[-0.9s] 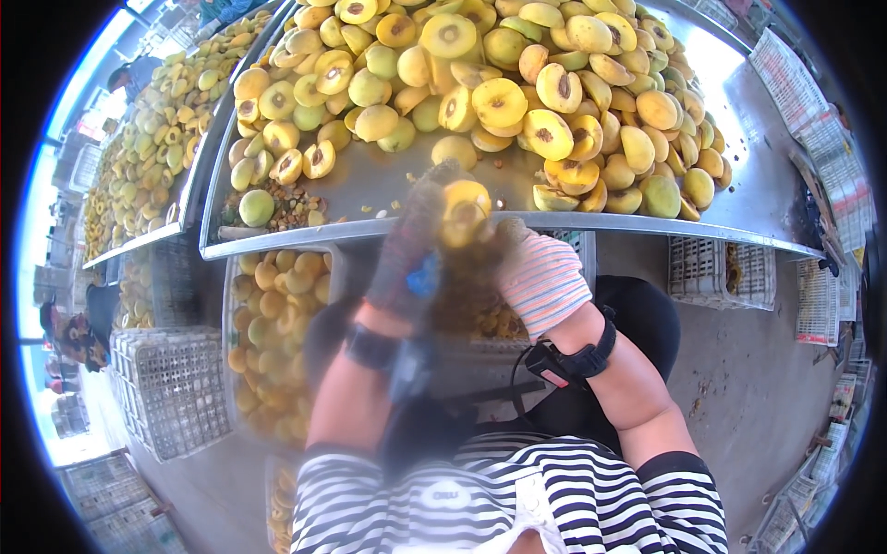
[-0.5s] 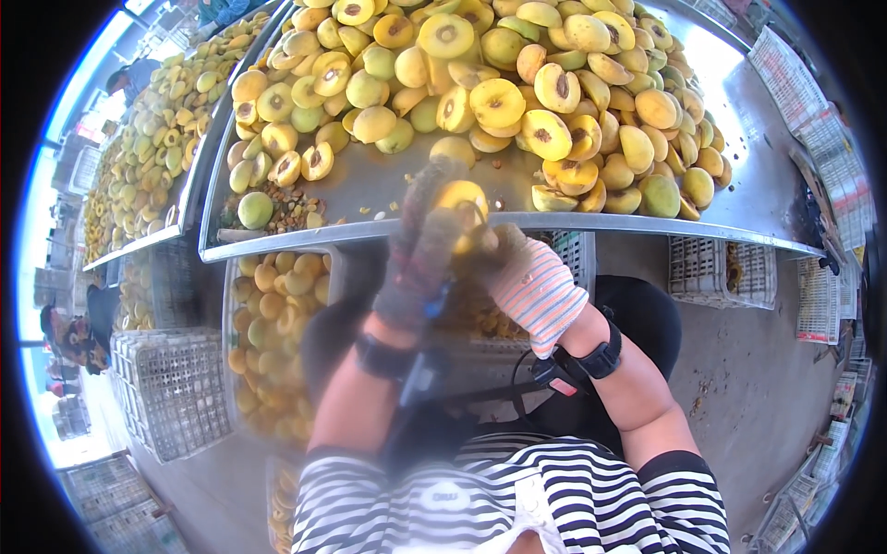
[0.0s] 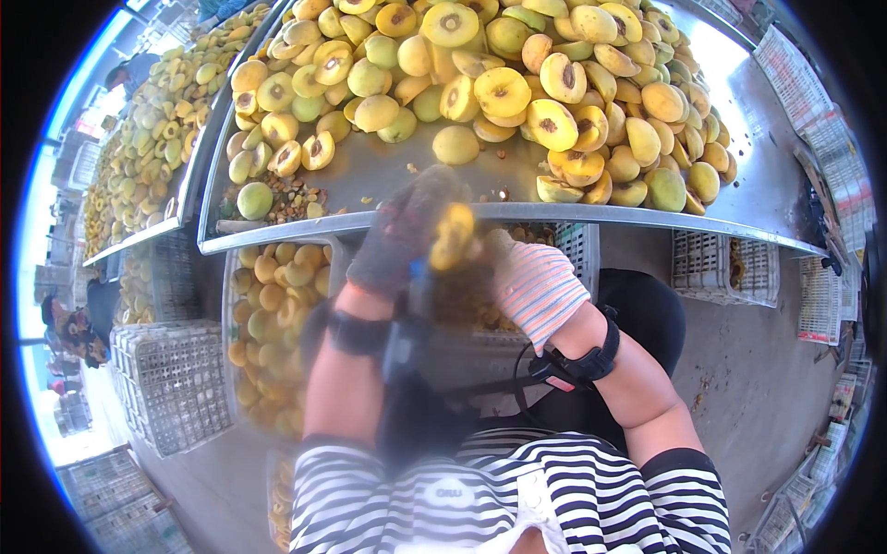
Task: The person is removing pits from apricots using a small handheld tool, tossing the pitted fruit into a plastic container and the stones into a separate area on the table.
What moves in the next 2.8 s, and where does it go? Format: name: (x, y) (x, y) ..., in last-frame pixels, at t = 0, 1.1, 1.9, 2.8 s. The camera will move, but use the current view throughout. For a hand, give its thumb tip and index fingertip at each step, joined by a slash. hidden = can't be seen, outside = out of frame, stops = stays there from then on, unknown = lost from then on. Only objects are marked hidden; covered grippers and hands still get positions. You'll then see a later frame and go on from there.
yellow apricot half: (452, 235) (382, 207) hidden hidden
small metal pitting tool: (480, 242) hidden (486, 284) (470, 181)
left hand: (446, 218)/(457, 178) (322, 176)/(376, 168) (315, 267)/(310, 250) (385, 165)/(382, 168)
right hand: (506, 278)/(497, 252) (499, 299)/(503, 281) (489, 294)/(496, 275) (459, 209)/(453, 203)

